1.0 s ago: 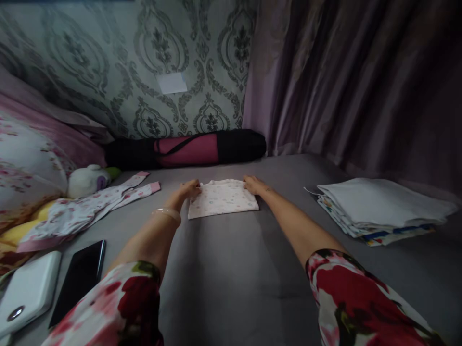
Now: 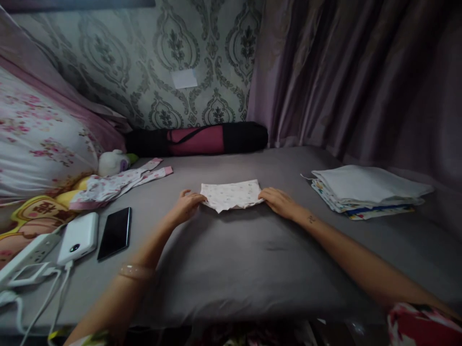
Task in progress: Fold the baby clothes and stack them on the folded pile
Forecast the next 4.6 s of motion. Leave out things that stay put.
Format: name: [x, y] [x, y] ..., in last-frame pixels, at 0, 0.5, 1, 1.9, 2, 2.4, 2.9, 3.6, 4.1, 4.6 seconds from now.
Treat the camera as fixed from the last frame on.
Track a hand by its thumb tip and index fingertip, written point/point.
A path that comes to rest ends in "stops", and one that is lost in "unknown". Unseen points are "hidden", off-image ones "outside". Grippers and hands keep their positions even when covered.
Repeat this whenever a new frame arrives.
left hand: [197, 204]/[207, 202] [205, 204]/[213, 200] [231, 194]/[230, 187] [227, 195]/[226, 188] [227, 194]/[226, 187] [226, 194]/[222, 187] [219, 192]/[212, 187] [210, 184]/[211, 185] [201, 179]/[206, 186] [200, 180]/[205, 187]
right hand: [266, 200]/[258, 202] [257, 201]/[250, 200] [234, 194]/[233, 186] [231, 195]/[229, 187] [232, 195]/[231, 185] [237, 194]/[237, 185] [243, 191]/[247, 183] [244, 188]/[249, 181] [237, 191]/[240, 184] [230, 195]/[233, 187]

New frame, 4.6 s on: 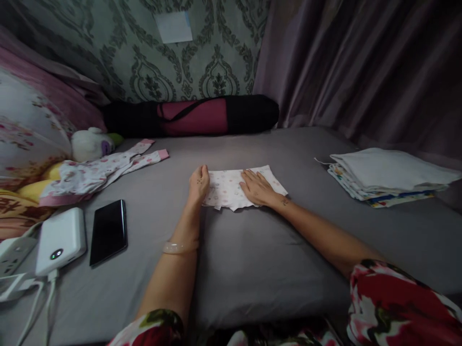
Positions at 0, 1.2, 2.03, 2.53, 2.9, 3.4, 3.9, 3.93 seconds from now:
left hand: [205, 167]/[210, 175] [195, 167]/[200, 171] [194, 168]/[198, 170] [198, 172]/[198, 173] [206, 179]/[204, 187] [212, 185]/[206, 191] unknown
right hand: [240, 184]/[241, 174] [214, 186]/[215, 175] [200, 187]/[203, 176] [210, 180]/[207, 172] [275, 171]/[272, 174] [269, 183]/[270, 183] [272, 182]/[269, 177] [273, 182]/[270, 178]

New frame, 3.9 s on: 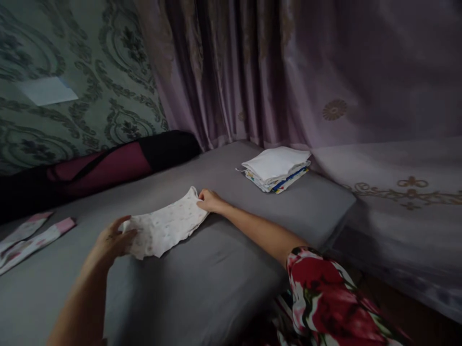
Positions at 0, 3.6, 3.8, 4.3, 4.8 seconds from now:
long-sleeved baby shirt with pink hearts: [22, 242] [22, 242] [22, 242] [22, 242] outside
left hand: [141, 222]/[137, 217] [102, 238]/[105, 237] [83, 248]/[87, 247] unknown
right hand: [199, 204]/[198, 200] [196, 191]/[196, 188] [166, 221]/[166, 207] [171, 218]/[173, 210] [171, 218]/[172, 211]

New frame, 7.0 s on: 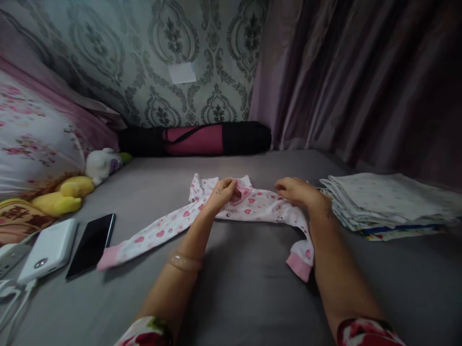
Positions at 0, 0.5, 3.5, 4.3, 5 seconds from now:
long-sleeved baby shirt with pink hearts: [240, 203] [234, 205] [235, 151] [224, 164] [227, 244]
left hand: [237, 181]/[238, 189] [224, 180]/[227, 182] unknown
right hand: [276, 193]/[272, 193] [250, 191]/[249, 188] [286, 102]/[279, 104] [299, 108]/[291, 100] [280, 150]/[274, 152]

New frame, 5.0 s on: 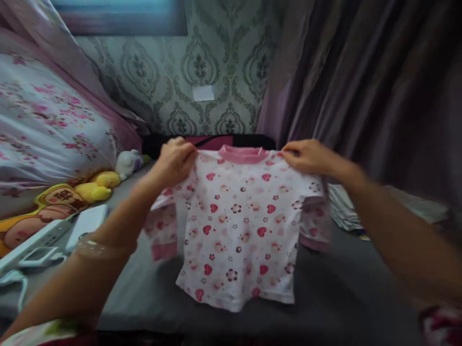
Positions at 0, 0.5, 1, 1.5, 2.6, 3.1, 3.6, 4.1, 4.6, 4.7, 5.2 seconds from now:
long-sleeved baby shirt with pink hearts: [240, 226] [235, 234] [231, 219] [229, 218] [237, 213] [225, 208] [226, 206] [225, 204] [224, 205] stops
left hand: [197, 155]/[196, 158] [208, 185]/[208, 188] [208, 177]/[207, 179] [216, 178]/[215, 178] [234, 180]/[237, 177] [258, 187]/[258, 185] [261, 187]/[257, 182] [262, 188]/[258, 182] [263, 188]/[259, 183] stops
right hand: [285, 155]/[280, 157] [259, 184]/[259, 186] [253, 178]/[255, 179] [244, 177]/[244, 176] [278, 187]/[282, 191] [285, 193]/[287, 194] [296, 198]/[304, 199] [312, 178]/[314, 171] [315, 184]/[305, 180] [312, 186]/[303, 183] [303, 189]/[305, 186]

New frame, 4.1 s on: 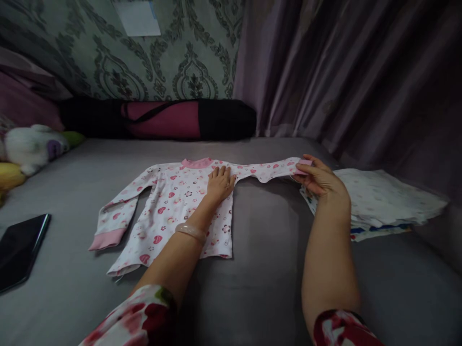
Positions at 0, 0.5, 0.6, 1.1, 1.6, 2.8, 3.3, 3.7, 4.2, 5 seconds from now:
long-sleeved baby shirt with pink hearts: [184, 202] [184, 202] [184, 202] [184, 202] [185, 204] [186, 204] [196, 211] [194, 208] [195, 207] [188, 211]
left hand: [235, 177]/[231, 168] [236, 177]/[232, 169] [236, 178]/[232, 169] [239, 179]/[230, 168] [237, 179]/[229, 168] [240, 181]/[229, 169] [225, 192]/[223, 182] [146, 182]/[146, 177] [124, 200]/[115, 201] [126, 207]/[118, 210]
right hand: [296, 165]/[299, 154] [298, 171]/[288, 164] [294, 173]/[285, 169] [284, 176]/[287, 171] [243, 171]/[241, 164] [275, 173]/[279, 169] [276, 172]/[278, 170] [276, 172]/[278, 170] [275, 171]/[278, 169] [173, 173]/[181, 164]

